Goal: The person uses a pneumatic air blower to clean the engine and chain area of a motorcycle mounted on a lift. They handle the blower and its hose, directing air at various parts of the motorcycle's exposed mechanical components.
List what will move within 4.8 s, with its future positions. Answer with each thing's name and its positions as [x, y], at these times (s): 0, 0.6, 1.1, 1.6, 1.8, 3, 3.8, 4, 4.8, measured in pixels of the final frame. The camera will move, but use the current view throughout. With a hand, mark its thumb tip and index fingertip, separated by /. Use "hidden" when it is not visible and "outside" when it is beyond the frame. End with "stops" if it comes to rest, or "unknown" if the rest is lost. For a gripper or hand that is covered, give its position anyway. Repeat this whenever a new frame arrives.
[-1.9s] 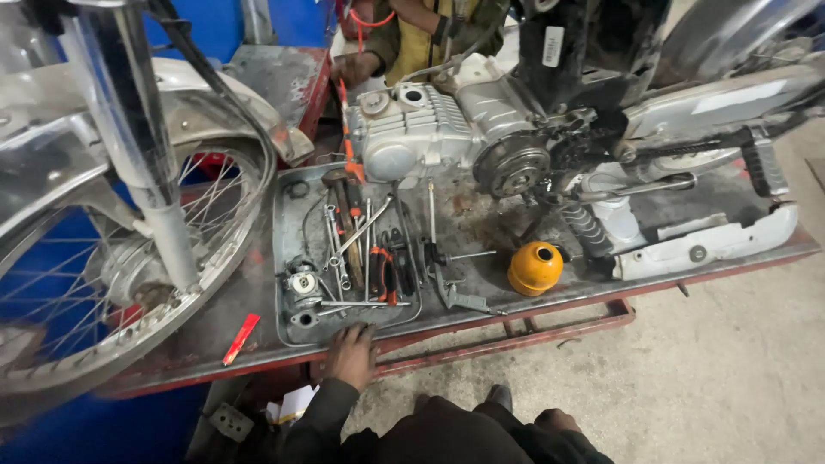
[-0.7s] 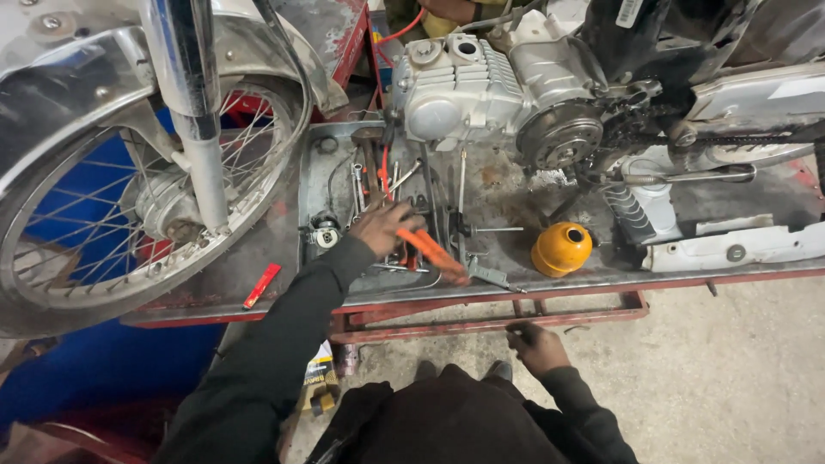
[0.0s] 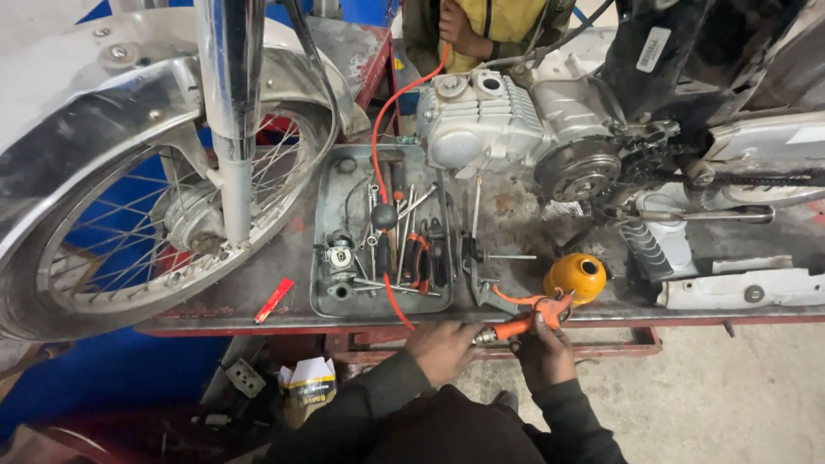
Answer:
orange air blow gun: [539, 314] [544, 320] [530, 320] [508, 315] [500, 314] [516, 306] [485, 318] [485, 318] [489, 311]
orange air hose with black ball stopper: [384, 217] [404, 185] [405, 207] [413, 211] [411, 211] [406, 204] [388, 181] [381, 178] [390, 183]
left hand: [479, 350]/[481, 322] [481, 356]/[491, 323] [475, 351]/[481, 326] [465, 351]/[464, 326] [461, 350]/[456, 330] [458, 343]/[465, 318] [431, 345]/[433, 319] [431, 342]/[435, 317] [434, 343]/[436, 313]
right hand: [537, 315]/[528, 314] [539, 312]/[537, 315] [515, 313]/[521, 320] [500, 307]/[503, 314] [491, 305]/[494, 312] [502, 294]/[508, 298] [494, 309]/[491, 311] [493, 309]/[489, 309] [495, 296]/[492, 297]

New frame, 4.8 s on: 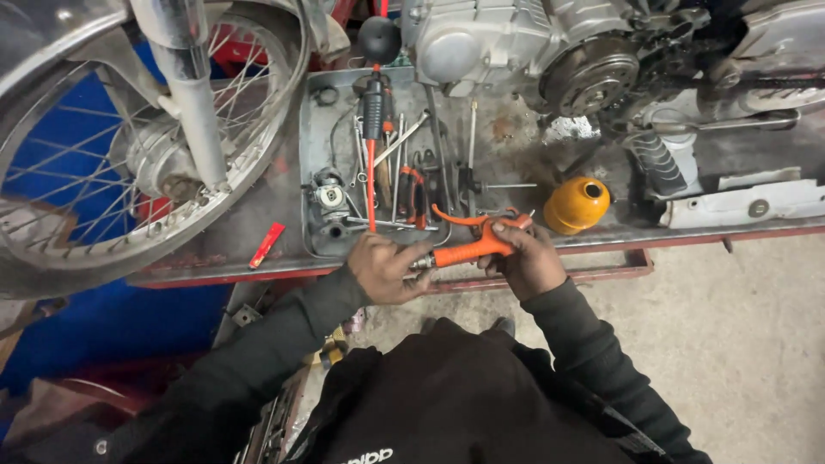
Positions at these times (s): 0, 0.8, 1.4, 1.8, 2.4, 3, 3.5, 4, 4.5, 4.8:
orange air blow gun: [487, 241] [496, 204] [363, 224] [307, 266] [322, 287] [330, 288] [321, 282] [331, 274] [342, 256] [342, 253]
orange air hose with black ball stopper: [374, 106] [367, 86] [379, 147] [436, 177] [442, 164] [490, 203] [482, 199] stops
left hand: [431, 276]/[432, 246] [431, 246]/[428, 220] [362, 269]/[352, 254] [352, 296]/[358, 284] [341, 283]/[341, 284] [351, 288]/[349, 285] [344, 284]/[338, 272] [352, 277]/[351, 269] [366, 262]/[367, 261] [360, 255]/[361, 254]
right hand: [493, 224]/[490, 226] [462, 255]/[463, 204] [379, 288]/[378, 261] [377, 325]/[361, 279] [381, 318]/[375, 292] [383, 317]/[387, 299] [382, 310]/[383, 293] [388, 307]/[392, 292] [394, 298]/[396, 279] [396, 295]/[399, 278]

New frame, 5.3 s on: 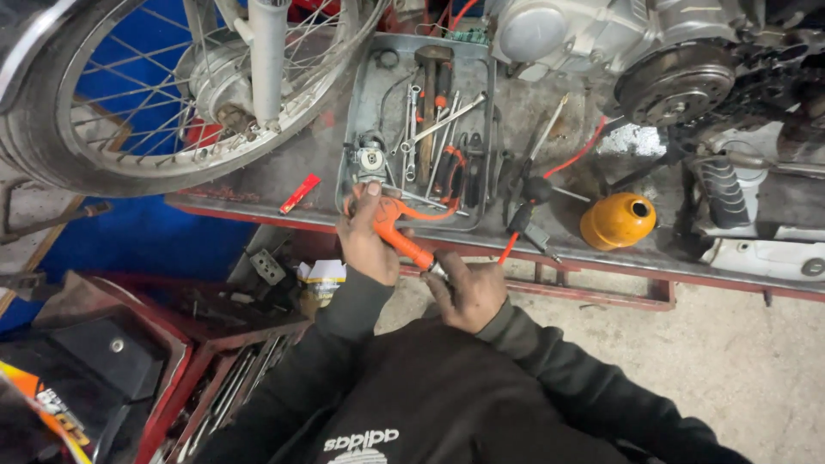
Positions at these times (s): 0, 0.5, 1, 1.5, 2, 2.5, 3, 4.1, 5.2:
orange air blow gun: [387, 220] [386, 215] [387, 220] [393, 222] [424, 284] [441, 302] [442, 309] [400, 260] [370, 103]
orange air hose with black ball stopper: [535, 192] [533, 206] [525, 204] [542, 208] [566, 205] [540, 206] [527, 210] [554, 189] [535, 135]
left hand: [372, 191]/[373, 195] [373, 179]/[382, 189] [366, 179]/[387, 192] [388, 185]/[361, 164] [433, 301]/[432, 274] [426, 309]/[439, 291] [434, 319]/[449, 289] [399, 271]/[401, 249] [479, 208]/[510, 178]
right hand: [427, 281]/[432, 265] [426, 276]/[434, 259] [427, 277]/[432, 265] [447, 276]/[450, 258] [452, 307]/[451, 282] [458, 329]/[460, 292] [459, 331]/[459, 302] [469, 310]/[473, 281] [534, 237]/[510, 246]

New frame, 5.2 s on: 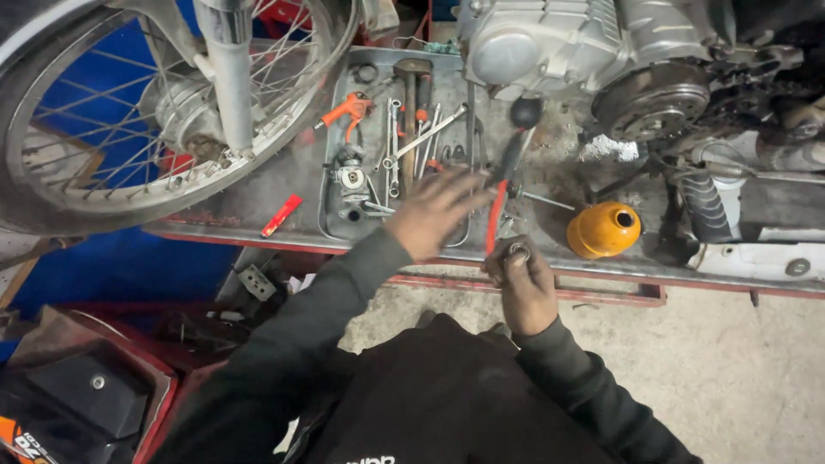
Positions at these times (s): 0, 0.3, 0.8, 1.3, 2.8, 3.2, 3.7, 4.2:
orange air hose with black ball stopper: [513, 152] [452, 147] [396, 244] [446, 206] [472, 278] [486, 339] [437, 319] [415, 334]
left hand: [462, 224]/[491, 195] [471, 243]/[462, 231] [442, 320]/[425, 320] [459, 300]/[453, 288] [491, 410]/[487, 399] [481, 171]/[479, 181] [427, 344]/[431, 350] [387, 434]/[384, 430]
right hand: [516, 257]/[494, 265] [542, 264]/[502, 281] [514, 272]/[489, 290] [492, 307]/[487, 324] [484, 323]/[489, 303] [509, 461]/[503, 439] [526, 420]/[526, 409] [493, 387]/[492, 380]

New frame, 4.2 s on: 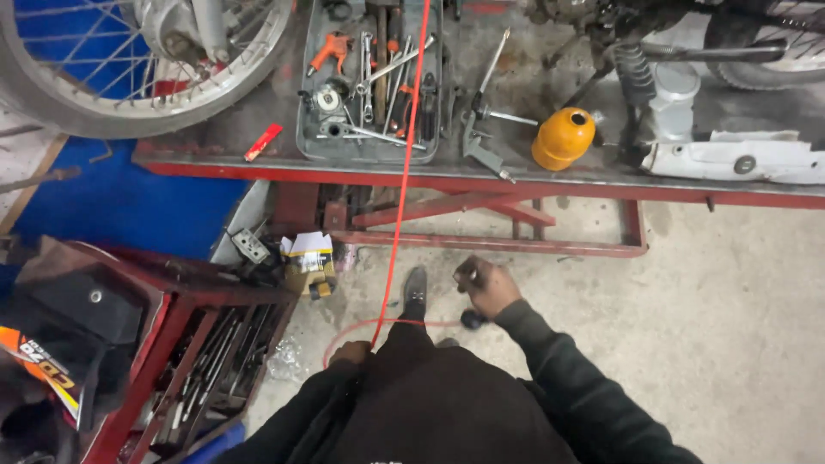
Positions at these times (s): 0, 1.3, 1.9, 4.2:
orange air hose with black ball stopper: [394, 245] [407, 227] [355, 233] [441, 259]
left hand: [374, 348]/[372, 347] [409, 121]/[416, 132] [349, 273]/[349, 276] [446, 204]/[450, 218]
right hand: [462, 272]/[462, 268] [486, 332]/[481, 318] [503, 309]/[503, 301] unknown

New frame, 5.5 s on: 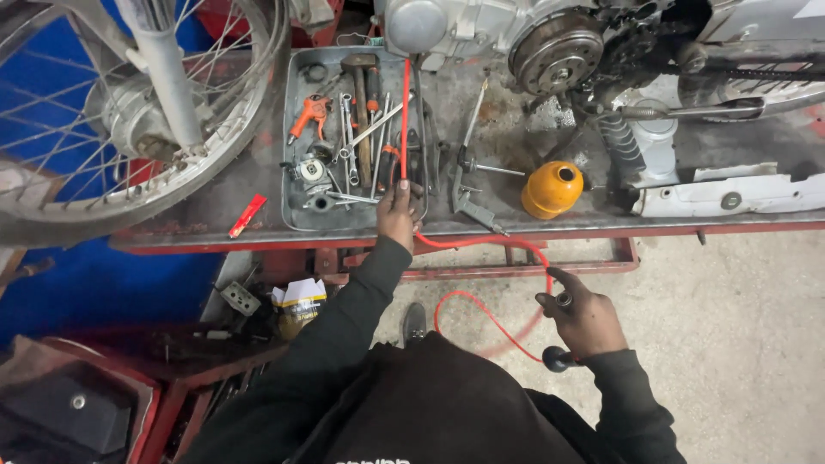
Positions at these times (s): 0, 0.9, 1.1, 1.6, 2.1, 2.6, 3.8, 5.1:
orange air hose with black ball stopper: [464, 241] [443, 215] [452, 218] [438, 221] [457, 224] [486, 289] [443, 163] [409, 158]
grey long-nozzle spray gun: [464, 164] [464, 164] [464, 164] [464, 164] [464, 164] [464, 164] [464, 164] [477, 174]
left hand: [408, 180]/[422, 189] [429, 232]/[431, 216] [447, 275]/[454, 254] [434, 263]/[436, 251] [393, 190]/[401, 189] [439, 192]/[443, 184] [527, 281]/[536, 239] [474, 257]/[473, 233]
right hand: [540, 301]/[550, 273] [495, 257]/[502, 241] [479, 242]/[488, 226] [472, 229]/[481, 218] [568, 236]/[571, 236] [667, 246]/[660, 252] [561, 217]/[550, 236] [481, 217]/[496, 195]

